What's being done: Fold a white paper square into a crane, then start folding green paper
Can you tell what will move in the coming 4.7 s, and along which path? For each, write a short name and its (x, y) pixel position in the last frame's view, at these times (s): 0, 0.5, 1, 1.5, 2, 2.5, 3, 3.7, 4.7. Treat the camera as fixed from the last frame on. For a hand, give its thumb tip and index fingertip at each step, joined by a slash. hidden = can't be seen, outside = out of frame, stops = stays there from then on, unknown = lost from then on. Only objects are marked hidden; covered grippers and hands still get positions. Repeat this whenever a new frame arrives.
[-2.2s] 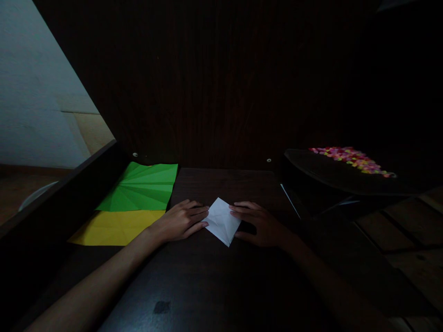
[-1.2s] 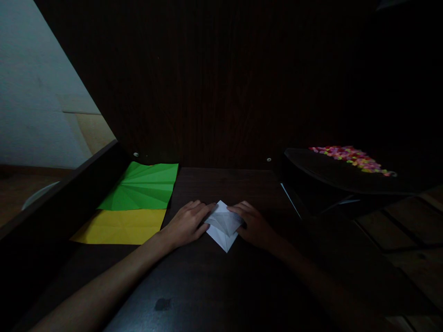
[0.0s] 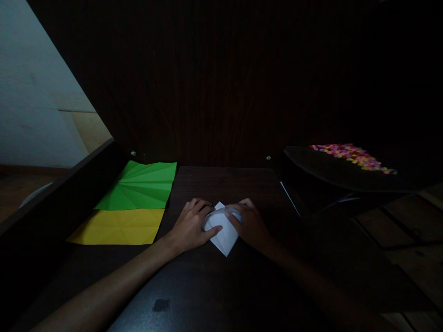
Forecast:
left hand: (220, 228)/(216, 212) (220, 230)/(218, 205) (219, 231)/(216, 197) (215, 226)/(215, 199) (209, 220)/(216, 200) (212, 217)/(216, 201) (212, 223)/(222, 210) (214, 225)/(222, 207) (211, 236)/(223, 209)
right hand: (228, 212)/(224, 209) (229, 211)/(226, 211) (229, 210)/(230, 212) (228, 214)/(228, 208) (228, 214)/(226, 208) (228, 207)/(228, 208) (232, 206)/(231, 200) (230, 220)/(224, 216) (224, 233)/(220, 219)

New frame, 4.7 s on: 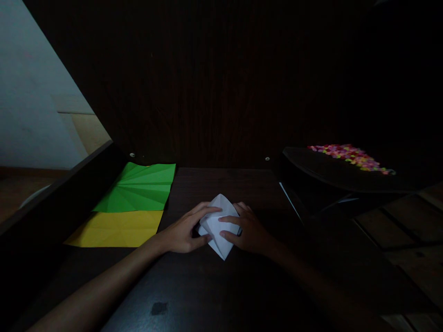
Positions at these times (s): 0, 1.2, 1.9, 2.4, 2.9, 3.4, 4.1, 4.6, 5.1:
left hand: (210, 237)/(221, 211) (218, 240)/(218, 198) (211, 221)/(205, 189) (209, 218)/(209, 193) (207, 217)/(206, 209) (208, 219)/(214, 200) (208, 219)/(205, 190) (207, 223)/(220, 224) (217, 232)/(218, 223)
right hand: (223, 234)/(219, 221) (224, 249)/(219, 221) (224, 251)/(217, 220) (224, 249)/(216, 216) (224, 249)/(215, 221) (224, 250)/(215, 222) (224, 250)/(216, 223) (226, 233)/(220, 217) (238, 210)/(233, 203)

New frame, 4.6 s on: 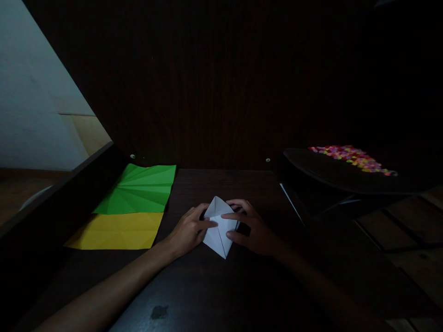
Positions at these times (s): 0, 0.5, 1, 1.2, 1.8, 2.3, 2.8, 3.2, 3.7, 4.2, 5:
white origami paper: (221, 228) (221, 227) (220, 226) (220, 225) (220, 228) (220, 230) (220, 231) (222, 233) (223, 236) stops
left hand: (208, 225)/(221, 226) (218, 234)/(219, 225) (217, 236)/(220, 213) (218, 237)/(219, 214) (219, 241)/(220, 214) (214, 229)/(219, 212) (214, 230)/(219, 217) (219, 243)/(221, 228) (220, 249)/(223, 225) (222, 268)/(227, 219) (218, 270)/(226, 226)
right hand: (227, 236)/(221, 219) (239, 212)/(234, 205) (233, 220)/(228, 209) (232, 219)/(228, 210) (229, 220)/(229, 219) (228, 222)/(231, 222) (229, 223)/(233, 223) (229, 224)/(236, 224) (226, 225)/(235, 226) (226, 225)/(236, 226) (223, 217)/(225, 222)

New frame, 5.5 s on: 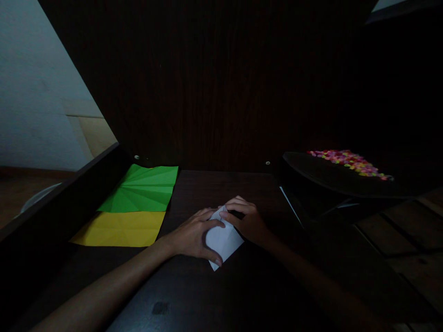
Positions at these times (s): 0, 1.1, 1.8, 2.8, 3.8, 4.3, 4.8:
white origami paper: (224, 238) (222, 240) (221, 240) (222, 240) (217, 244) stops
left hand: (219, 270)/(226, 227) (218, 269)/(228, 226) (219, 270)/(229, 227) (217, 270)/(223, 233) (220, 225)/(219, 229) stops
right hand: (221, 212)/(219, 215) (213, 213)/(211, 214) (215, 210)/(215, 221) (224, 215)/(221, 218) (219, 224)/(216, 226) stops

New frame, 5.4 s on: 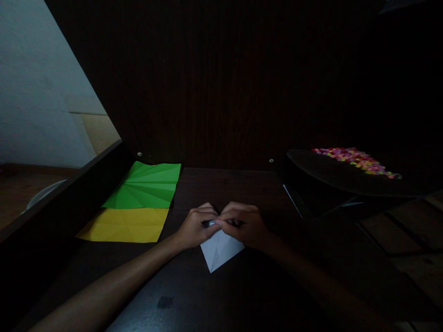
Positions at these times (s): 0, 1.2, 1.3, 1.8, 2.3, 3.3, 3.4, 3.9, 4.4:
white origami paper: (220, 243) (221, 239) (221, 237) (220, 226) (219, 223) (222, 216) stops
left hand: (224, 223)/(222, 230) (224, 237)/(224, 221) (225, 243)/(225, 220) (218, 227)/(219, 210) (211, 253)/(217, 208) (212, 233)/(224, 220) (212, 234)/(223, 219) (205, 228)/(215, 221) (205, 224)/(217, 217)
right hand: (219, 221)/(219, 226) (225, 217)/(215, 208) (225, 216)/(216, 205) (226, 215)/(224, 195) (226, 231)/(227, 194) (232, 212)/(226, 197) (233, 212)/(228, 197) (237, 215)/(232, 201) (241, 210)/(232, 205)

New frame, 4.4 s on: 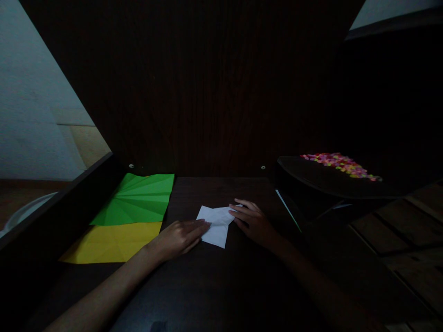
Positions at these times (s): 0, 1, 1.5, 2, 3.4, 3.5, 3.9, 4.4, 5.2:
white origami paper: (216, 225) (215, 223) (209, 206) (211, 225) (219, 231) (219, 232) (219, 231) (218, 232) (219, 237)
left hand: (200, 237)/(212, 228) (198, 229)/(210, 221) (200, 214)/(199, 213) (205, 226)/(187, 203) (217, 249)/(222, 223) (217, 249)/(221, 223) stops
right hand: (236, 219)/(226, 215) (236, 216)/(228, 212) (241, 208)/(248, 189) (238, 212)/(235, 208) (226, 229)/(218, 211) (227, 229)/(219, 212) (226, 228)/(218, 212) (225, 228)/(218, 213) (226, 229)/(217, 218)

